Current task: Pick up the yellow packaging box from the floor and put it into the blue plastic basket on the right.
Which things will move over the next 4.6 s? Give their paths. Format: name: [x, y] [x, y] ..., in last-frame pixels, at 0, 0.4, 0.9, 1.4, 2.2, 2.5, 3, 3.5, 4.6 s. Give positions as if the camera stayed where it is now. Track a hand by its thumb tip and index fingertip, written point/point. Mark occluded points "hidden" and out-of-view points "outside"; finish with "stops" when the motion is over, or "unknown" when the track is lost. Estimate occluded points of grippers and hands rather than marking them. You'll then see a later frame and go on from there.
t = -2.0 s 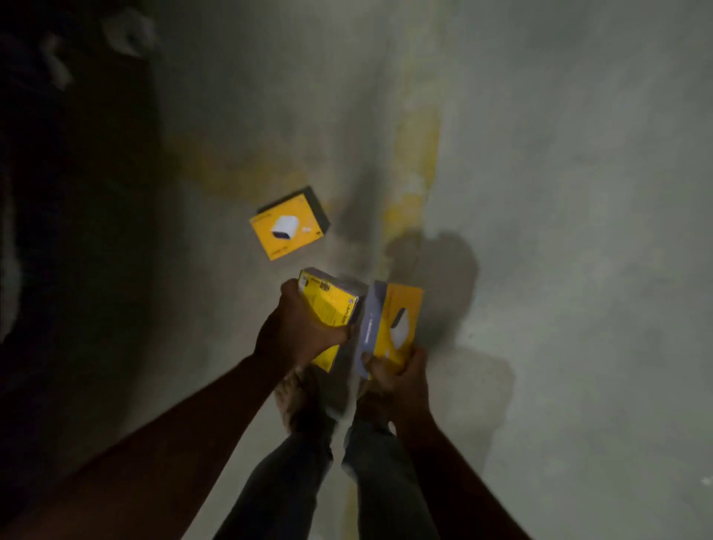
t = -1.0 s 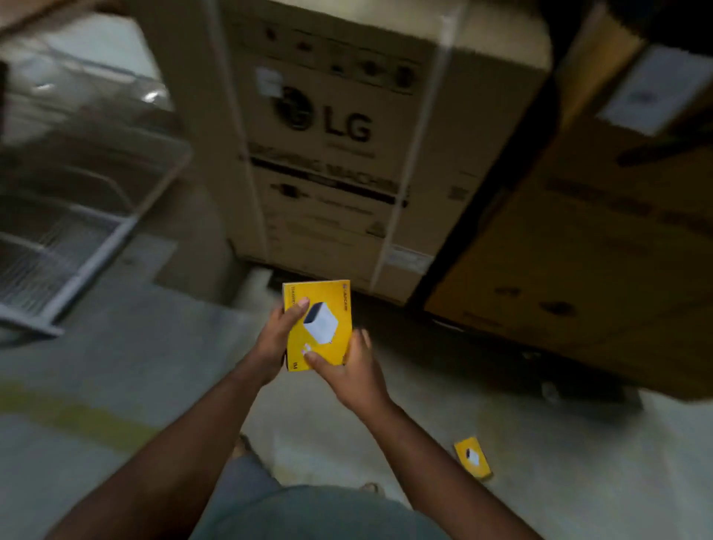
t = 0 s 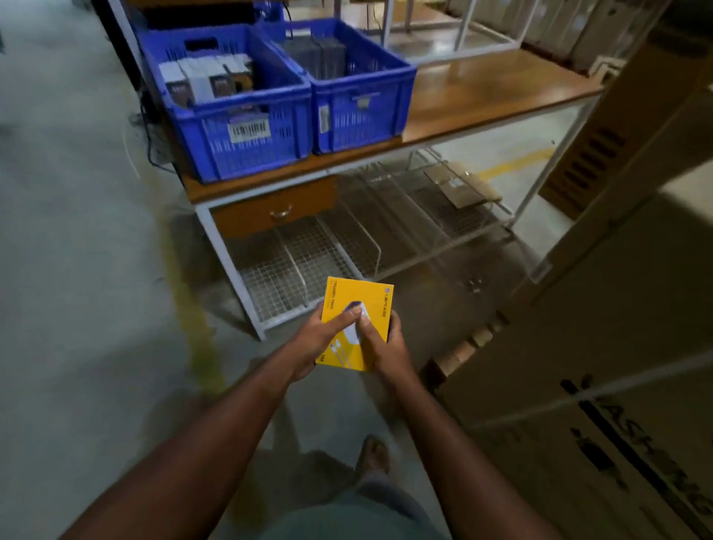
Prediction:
yellow and grey packaging box: hidden hidden [362, 8] [332, 47] [297, 72] [297, 81] hidden hidden hidden
yellow and grey packaging box: [355, 323] [370, 160] [336, 8] [318, 50] [291, 80] hidden hidden hidden hidden
left hand: [361, 308]/[358, 298] [372, 144]/[368, 148] outside [286, 8]/[290, 11] [295, 81]/[289, 62] [290, 76]/[284, 48] [301, 71]/[285, 47] [297, 74]/[288, 49] [323, 30]/[321, 19]
right hand: [357, 317]/[370, 306] [377, 150]/[385, 149] [345, 10]/[357, 10] [315, 45]/[338, 49] [296, 96]/[303, 86] [301, 93]/[300, 90] [296, 76]/[296, 77] [300, 98]/[296, 88] [342, 58]/[336, 43]

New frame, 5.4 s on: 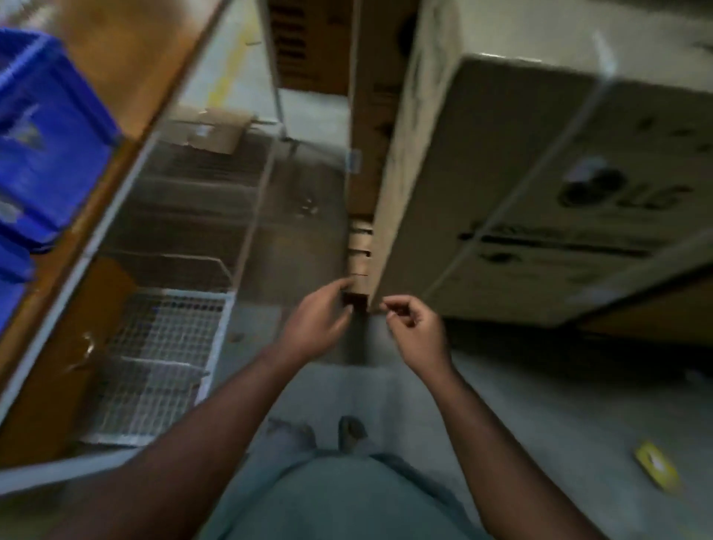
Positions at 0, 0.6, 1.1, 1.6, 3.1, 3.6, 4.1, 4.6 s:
yellow and grey packaging box: [657, 467] [657, 467] [657, 467] [657, 467] outside outside [630, 405] [461, 291]
left hand: [349, 309]/[349, 281] [509, 488]/[515, 455] outside outside outside outside [637, 419]/[614, 410] [462, 302]/[447, 303]
right hand: [387, 318]/[381, 307] outside/[584, 531] outside outside outside outside [642, 393]/[633, 394] [472, 265]/[466, 279]

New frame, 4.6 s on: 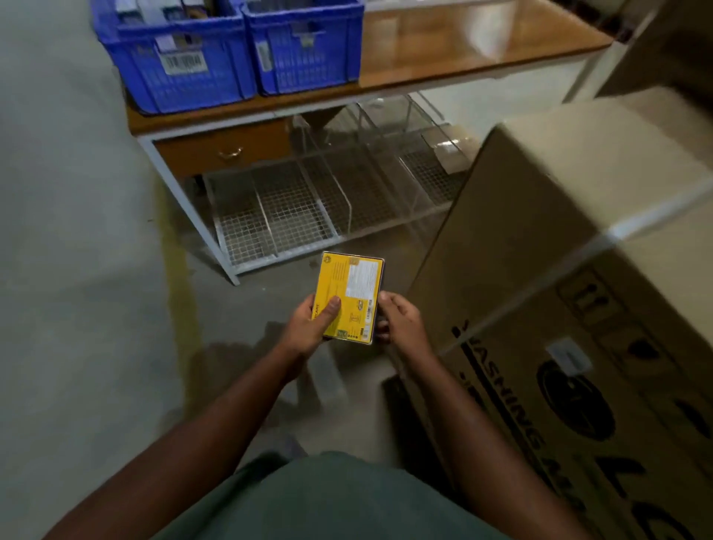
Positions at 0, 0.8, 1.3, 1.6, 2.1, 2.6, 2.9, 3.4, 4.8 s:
yellow and grey packaging box: [349, 297] [314, 40] outside outside outside [268, 6] stops
left hand: [337, 299]/[339, 298] [310, 61]/[306, 50] outside [266, 7]/outside [268, 19]/outside [265, 25]/outside [267, 29]/outside outside outside
right hand: [381, 298]/[369, 304] [323, 59]/[335, 58] outside outside [267, 22]/[277, 15] [271, 35]/[273, 8] [289, 5]/outside [285, 4]/outside outside

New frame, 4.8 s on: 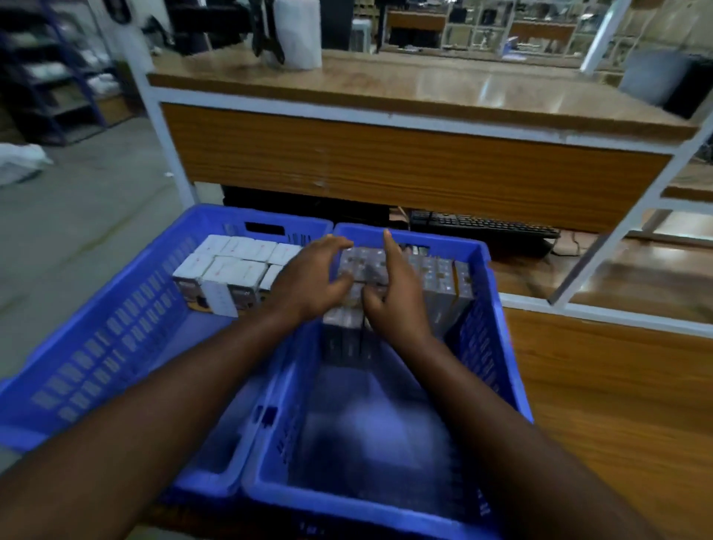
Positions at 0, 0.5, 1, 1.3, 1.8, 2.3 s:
left hand: [349, 274]/[348, 244] [225, 294]/[226, 261] [218, 300]/[229, 250] [229, 307]/[231, 252] [245, 297]/[238, 249] [233, 304]/[224, 246]
right hand: [370, 286]/[386, 237] [221, 297]/[247, 263] [267, 292]/[286, 280] [280, 295]/[292, 272] [259, 301]/[270, 261] [251, 307]/[268, 254]

